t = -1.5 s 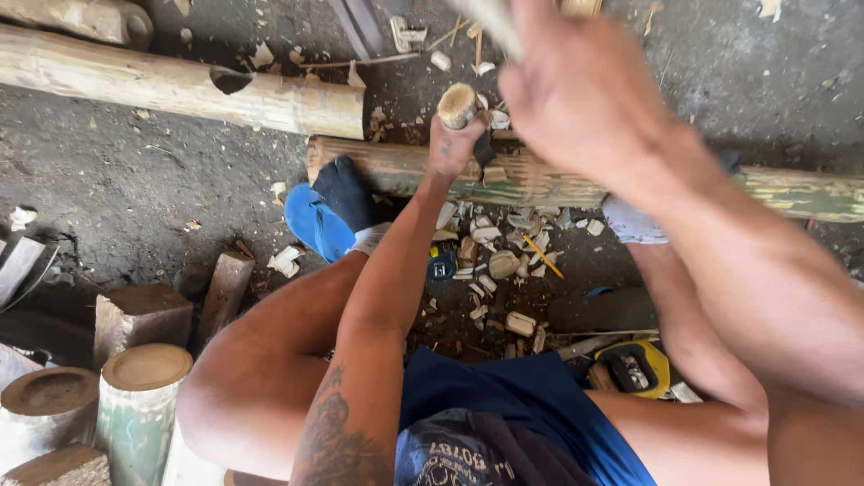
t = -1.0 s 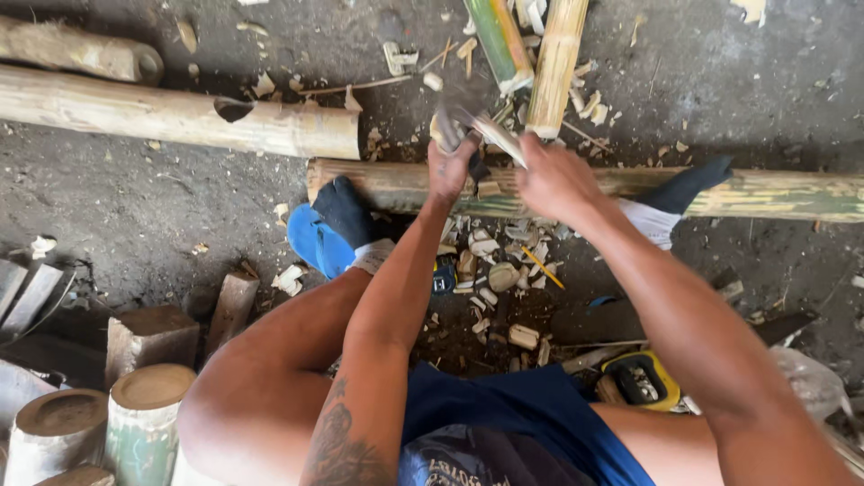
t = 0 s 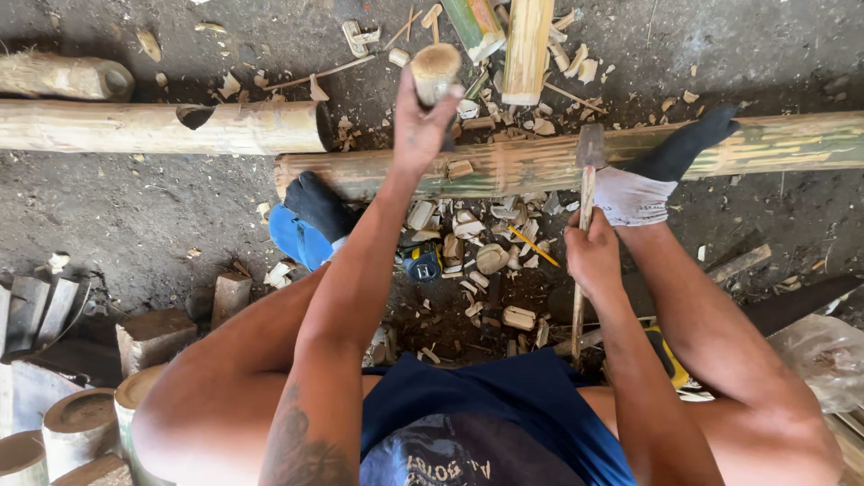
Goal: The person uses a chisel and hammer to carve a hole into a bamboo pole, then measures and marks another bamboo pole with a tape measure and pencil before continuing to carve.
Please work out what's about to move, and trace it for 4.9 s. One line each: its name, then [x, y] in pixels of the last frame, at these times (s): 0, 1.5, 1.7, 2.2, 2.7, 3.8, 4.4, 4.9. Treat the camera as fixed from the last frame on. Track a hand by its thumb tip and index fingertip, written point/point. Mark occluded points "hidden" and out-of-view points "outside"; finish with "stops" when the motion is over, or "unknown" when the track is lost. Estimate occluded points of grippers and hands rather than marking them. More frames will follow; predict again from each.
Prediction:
claw hammer with wooden handle: [586, 209] [602, 185] [740, 178] [660, 195] [584, 204] [627, 218] [805, 221] outside
chisel with wooden handle: [432, 92] [553, 137] [553, 139] [546, 143] [531, 168] [525, 134] [538, 143] [551, 160]
left hand: [460, 91]/[439, 63] [562, 166]/[576, 105] [560, 168]/[570, 110] [549, 170]/[563, 117] [533, 184]/[546, 136] [544, 146]/[551, 99] [545, 171]/[567, 111] [552, 186]/[571, 123]
right hand: [571, 230]/[574, 226] [622, 189]/[623, 182] [732, 196]/[723, 189] [673, 201]/[666, 194] [581, 215]/[594, 202] [610, 244]/[615, 238] [738, 241]/[750, 225] [842, 233]/[814, 236]

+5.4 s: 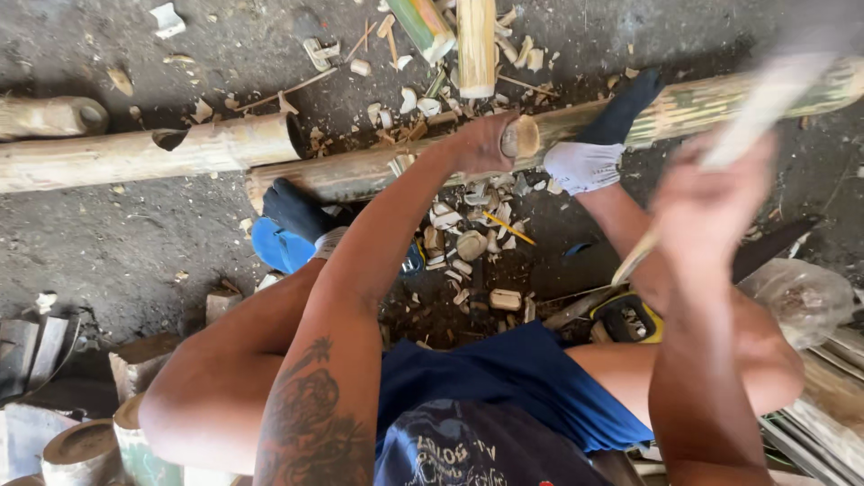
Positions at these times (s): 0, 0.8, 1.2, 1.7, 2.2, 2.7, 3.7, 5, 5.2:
claw hammer with wooden handle: [736, 139] [549, 185] [553, 197] [535, 217] [527, 185] [595, 67] [537, 44] [529, 121] [563, 97]
chisel with wooden handle: [504, 143] [495, 153] [399, 106] [400, 137] [401, 101] [420, 96] stops
left hand: [506, 175]/[522, 121] [493, 177]/[507, 133] [414, 119]/[401, 82] [409, 129]/[398, 105] [417, 93]/[414, 72] [437, 91]/[431, 64] [440, 100]/[439, 70] stops
right hand: [677, 168]/[685, 162] [541, 211]/[546, 202] [545, 218]/[548, 211] [529, 235]/[529, 231] [524, 214]/[523, 209] [590, 99]/[584, 75] [542, 68]/[542, 49] [526, 142]/[526, 134] [558, 115]/[555, 106]

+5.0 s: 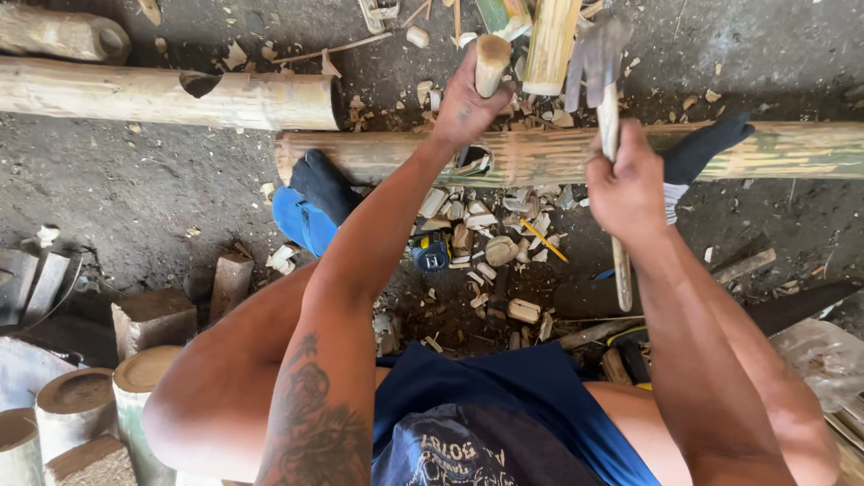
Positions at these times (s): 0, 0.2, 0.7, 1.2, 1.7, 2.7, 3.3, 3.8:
claw hammer with wooden handle: [609, 128] [662, 112] [682, 55] [542, 154] [597, 159] [530, 136] [547, 147] [533, 169]
chisel with wooden handle: [483, 89] [485, 83] [485, 100] [492, 131] [490, 111] [475, 143] [460, 145] [483, 147]
left hand: [513, 84]/[505, 45] [507, 87]/[506, 49] [504, 109]/[505, 67] [523, 157]/[523, 121] [522, 119]/[507, 79] [500, 151]/[485, 109] [491, 150]/[473, 116] [533, 135]/[530, 117]
right hand: [600, 151]/[602, 143] [650, 130]/[651, 121] [650, 99]/[673, 61] [543, 183]/[550, 172] [586, 181]/[590, 170] [543, 177]/[560, 145] [558, 185]/[572, 164] [539, 200]/[553, 178]

